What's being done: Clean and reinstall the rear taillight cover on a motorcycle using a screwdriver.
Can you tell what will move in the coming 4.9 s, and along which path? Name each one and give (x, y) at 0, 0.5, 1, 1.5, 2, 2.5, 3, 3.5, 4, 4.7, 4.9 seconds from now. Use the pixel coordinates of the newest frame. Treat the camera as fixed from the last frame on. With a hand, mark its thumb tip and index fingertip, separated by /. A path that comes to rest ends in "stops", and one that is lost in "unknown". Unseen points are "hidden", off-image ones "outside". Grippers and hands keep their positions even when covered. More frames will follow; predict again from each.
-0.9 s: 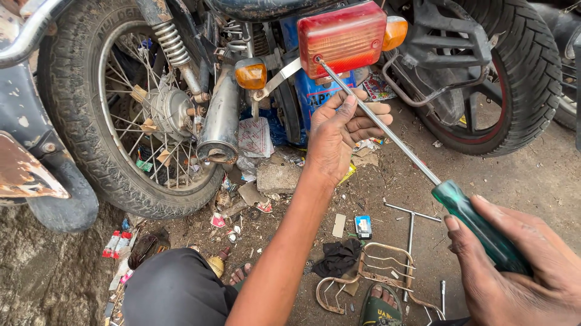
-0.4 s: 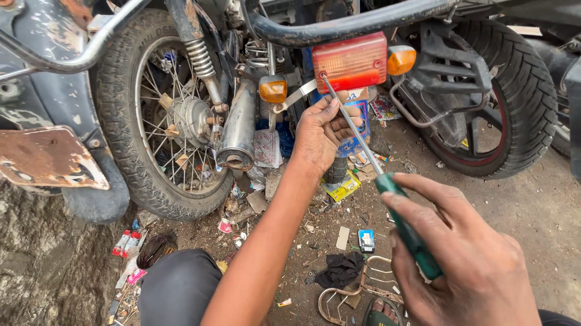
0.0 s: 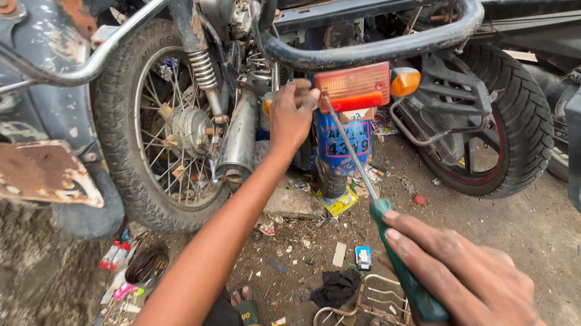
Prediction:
long green-handled screwdriver: (375, 197) (441, 209) (469, 217) (479, 208) (487, 202) (470, 204) (489, 202) (507, 199) (517, 204) (505, 221) (506, 205)
red taillight cover: (352, 87) (369, 94) (370, 93) (372, 91) (373, 91) (373, 92) (378, 97) stops
left hand: (317, 90)/(307, 86) (347, 89)/(338, 82) (362, 90)/(351, 89) (372, 99)/(345, 74) (376, 101)/(345, 76) (368, 100)/(352, 82) (373, 107)/(350, 85) (374, 105)/(353, 93) (375, 109)/(350, 88) (372, 108)/(351, 87) (374, 102)/(354, 85)
right hand: (407, 290)/(393, 234) (442, 273)/(438, 237) (520, 310)/(528, 300) (511, 262)/(534, 237) (542, 243)/(532, 230) (511, 230)/(497, 224) (532, 257)/(533, 229) (556, 259)/(555, 221) outside/(542, 220) (558, 242)/(517, 223) (560, 234)/(544, 213)

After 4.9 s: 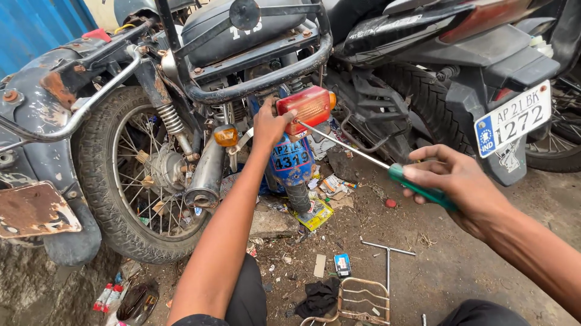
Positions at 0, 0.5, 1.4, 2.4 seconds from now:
long green-handled screwdriver: (377, 162) (363, 160) (372, 185) (379, 176)
red taillight cover: (304, 110) (299, 109) (291, 109) (289, 105)
right hand: (407, 173)/(406, 163) (403, 196)/(387, 171) (413, 219)/(406, 194) (410, 207)/(402, 190)

